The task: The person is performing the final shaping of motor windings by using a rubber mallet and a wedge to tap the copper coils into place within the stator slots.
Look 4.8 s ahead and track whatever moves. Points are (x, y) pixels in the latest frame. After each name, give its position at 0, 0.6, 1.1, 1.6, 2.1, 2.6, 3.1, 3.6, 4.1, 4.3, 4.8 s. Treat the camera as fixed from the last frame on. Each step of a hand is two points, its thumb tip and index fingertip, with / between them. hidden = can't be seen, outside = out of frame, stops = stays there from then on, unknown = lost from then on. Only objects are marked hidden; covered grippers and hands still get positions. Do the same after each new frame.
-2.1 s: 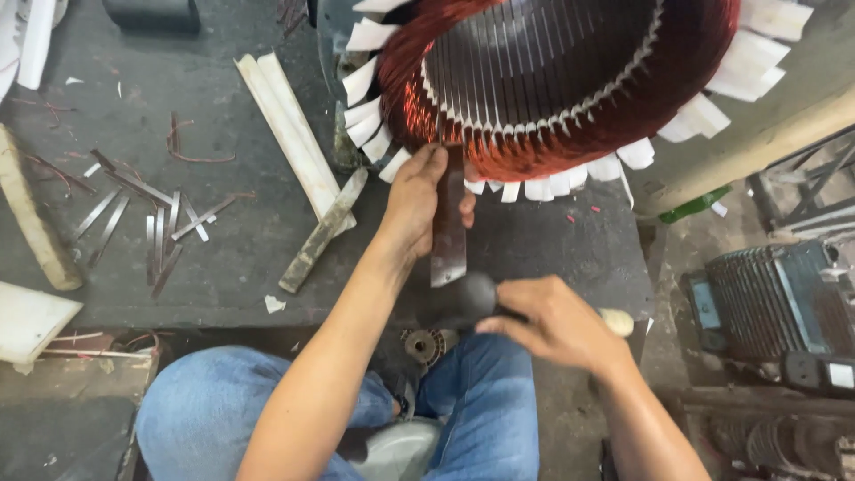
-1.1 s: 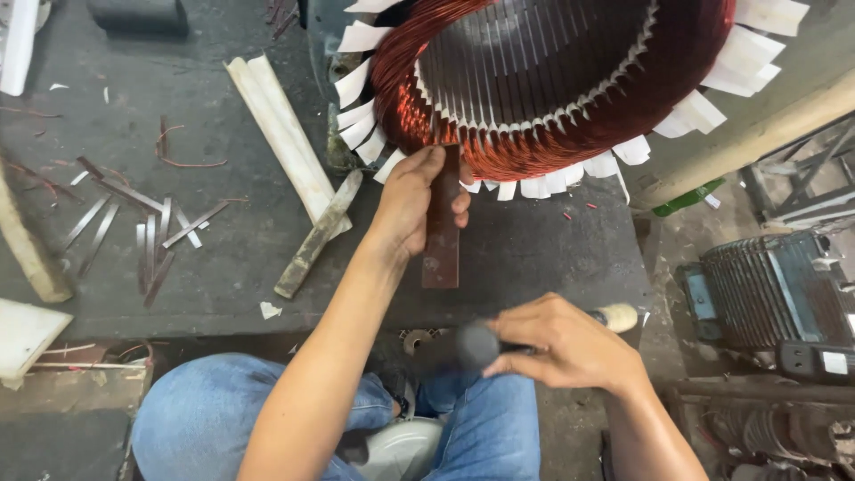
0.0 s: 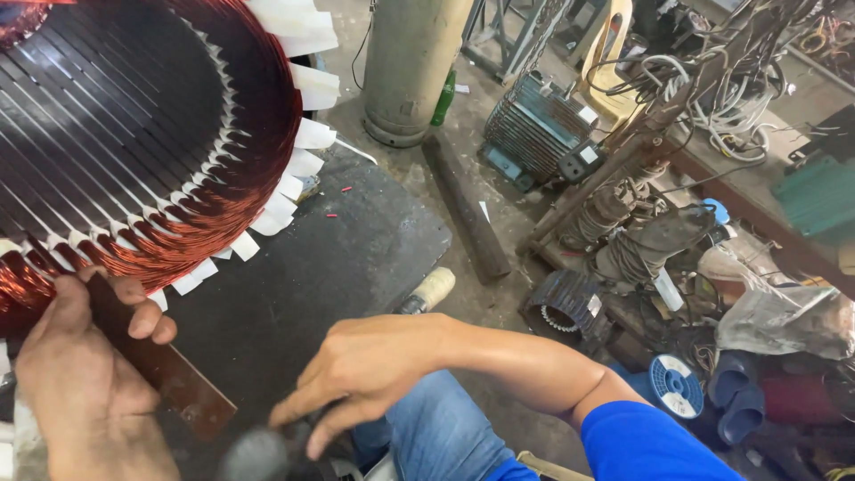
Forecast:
black rubber mallet with taped handle: (327, 394) (333, 398) (328, 406) (304, 369) (303, 377) (318, 376) (377, 289) (387, 282) (375, 280) stops
flat dark brown rectangular wedge tool: (156, 354) (160, 356) (174, 345) (176, 348) (178, 338) (186, 335) (187, 338) (193, 347) (189, 350) (194, 343) (196, 342)
left hand: (66, 278)/(99, 276) (68, 274)/(99, 276) (68, 274)/(101, 275) (67, 276)/(107, 271) (64, 273)/(106, 266) (65, 270)/(107, 264) (68, 275)/(120, 265) (78, 281)/(128, 274) stops
right hand: (321, 456)/(274, 428) (317, 471)/(271, 449) outside/(269, 456) (285, 447)/(258, 419) (283, 446)/(248, 415) (298, 438)/(267, 410) (338, 327)/(332, 300) (348, 296)/(342, 266) (345, 293)/(347, 264) stops

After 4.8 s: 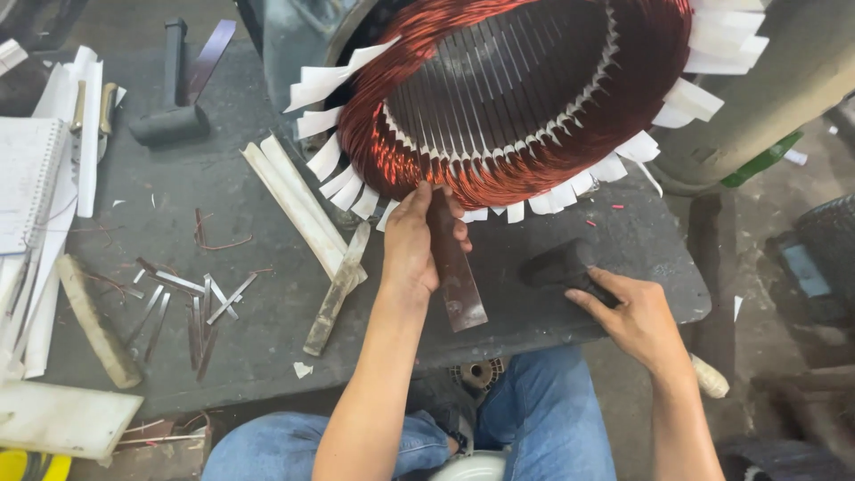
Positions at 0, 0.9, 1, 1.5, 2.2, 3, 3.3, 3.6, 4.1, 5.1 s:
black rubber mallet with taped handle: (604, 294) (607, 296) (603, 291) (601, 292) (600, 289) (539, 348) (538, 368) (532, 393) (535, 378) (538, 307)
flat dark brown rectangular wedge tool: (454, 261) (470, 322) (474, 308) (448, 251) (447, 251) (446, 249) (448, 251) (448, 249) (450, 244) (447, 224)
left hand: (420, 183)/(445, 191) (471, 289)/(472, 295) (486, 276)/(488, 276) (434, 203)/(440, 190) (434, 203)/(449, 193) (431, 197)/(437, 196) (436, 199)/(443, 196) (434, 197)/(445, 194) (434, 194)/(446, 192) (430, 183)/(450, 183)
right hand: (571, 295)/(586, 275) (579, 301)/(586, 276) (578, 299)/(587, 274) (574, 293)/(586, 274) (572, 293)/(587, 273) (495, 372)/(523, 358) (495, 398)/(496, 371) (501, 428)/(473, 382) (507, 399)/(515, 373) (510, 347)/(541, 334)

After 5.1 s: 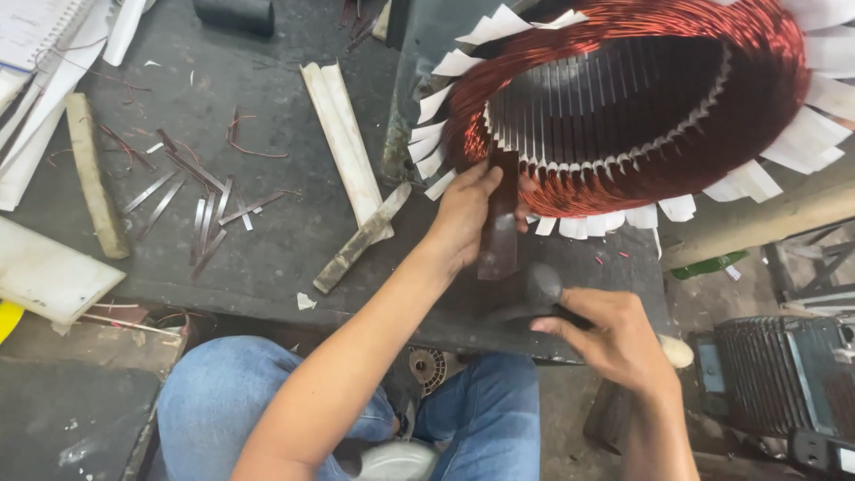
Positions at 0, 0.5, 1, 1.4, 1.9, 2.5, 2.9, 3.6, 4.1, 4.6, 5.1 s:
black rubber mallet with taped handle: (574, 315) (575, 338) (579, 361) (579, 367) (583, 376) (571, 354) (564, 331) (571, 347) (563, 306) (563, 347) (567, 352)
flat dark brown rectangular wedge tool: (501, 215) (497, 219) (504, 221) (502, 218) (504, 218) (501, 214) (498, 201) (504, 201) (506, 201) (504, 203) (504, 195)
left hand: (500, 171)/(519, 178) (493, 187)/(499, 186) (497, 187)/(492, 177) (495, 182)/(502, 181) (498, 182)/(504, 181) (498, 176)/(507, 182) (496, 168)/(508, 183) (500, 168)/(519, 186) (501, 162)/(523, 186) (502, 172)/(516, 183) (501, 165)/(518, 181)
right hand: (538, 345)/(568, 342) (533, 350)/(569, 350) (547, 380)/(537, 345) (551, 386)/(530, 343) (553, 395)/(529, 351) (539, 375)/(548, 363) (524, 353)/(553, 347) (530, 370)/(534, 341) (530, 326)/(546, 304) (526, 375)/(529, 335) (530, 379)/(532, 345)

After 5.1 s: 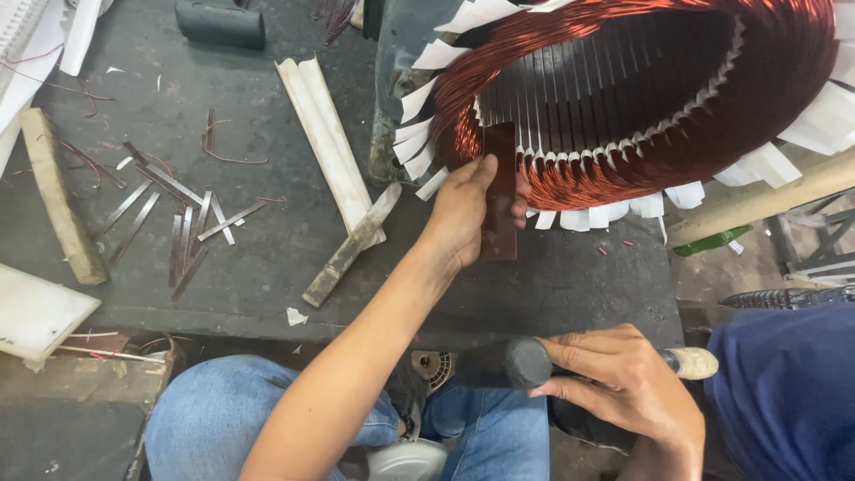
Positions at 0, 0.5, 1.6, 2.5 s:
black rubber mallet with taped handle: (572, 363) (583, 372) (606, 356) (600, 328)
left hand: (494, 159)/(512, 176) (493, 156)/(516, 175) (496, 152)/(520, 171) (489, 150)/(513, 157)
right hand: (534, 395)/(534, 356) (555, 402)/(542, 365) (586, 381)/(577, 367) (561, 350)/(566, 328)

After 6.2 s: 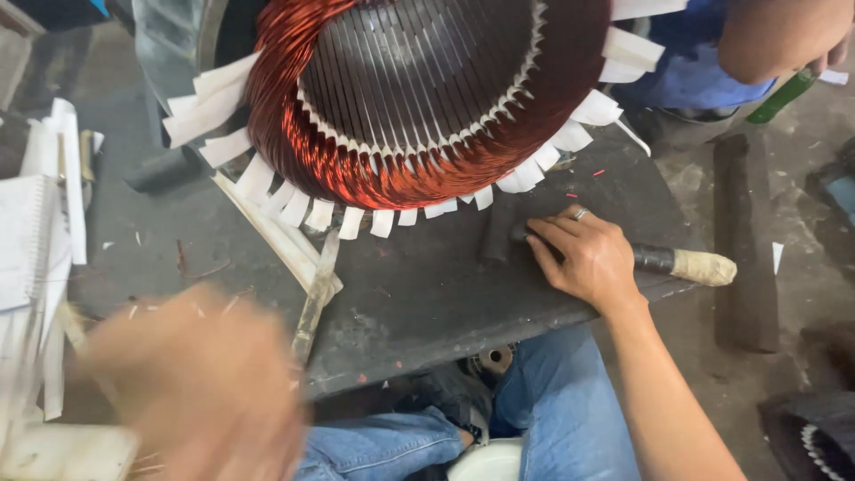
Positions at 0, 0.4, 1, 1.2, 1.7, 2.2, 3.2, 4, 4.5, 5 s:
black rubber mallet with taped handle: (588, 250) (582, 258) (589, 295) (592, 291) (554, 264) (438, 171) (616, 237) stops
flat dark brown rectangular wedge tool: hidden (475, 450) (433, 298) (419, 247) (388, 155) (387, 154) (486, 254) (416, 271) stops
thin dark slot wedge strip: hidden hidden hidden hidden hidden hidden hidden hidden (121, 331) (361, 288)
left hand: (301, 410)/(254, 422) (487, 456)/(497, 417) unknown
right hand: (532, 236)/(530, 225) (626, 303)/(623, 253) (606, 383)/(625, 326) (589, 357)/(619, 324) (572, 331)/(574, 257) (456, 218)/(454, 165) (652, 225)/(637, 188) unknown

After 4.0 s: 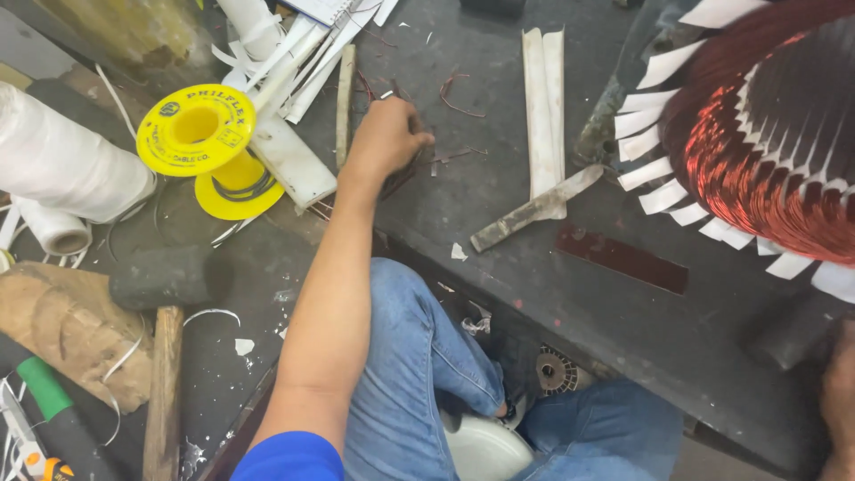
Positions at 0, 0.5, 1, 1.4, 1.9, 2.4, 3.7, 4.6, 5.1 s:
black rubber mallet with taped handle: (822, 334) (822, 334) (822, 334) (822, 334) (822, 334) (822, 334) (822, 334) (822, 334) outside
flat dark brown rectangular wedge tool: (621, 258) (621, 258) (621, 258) (621, 258) (621, 258) (621, 258) (621, 258) (621, 258) (644, 264)
thin dark slot wedge strip: hidden (401, 102) (640, 243) (802, 160) (769, 145) (763, 142) (774, 146) hidden hidden
left hand: (432, 141)/(417, 142) (427, 133)/(432, 144) (642, 229)/(645, 229) (661, 248)/(660, 245) (670, 264)/(666, 262) (682, 277)/(675, 277) (661, 269)/(663, 272) (645, 238)/(640, 253) (656, 288)/(674, 255)

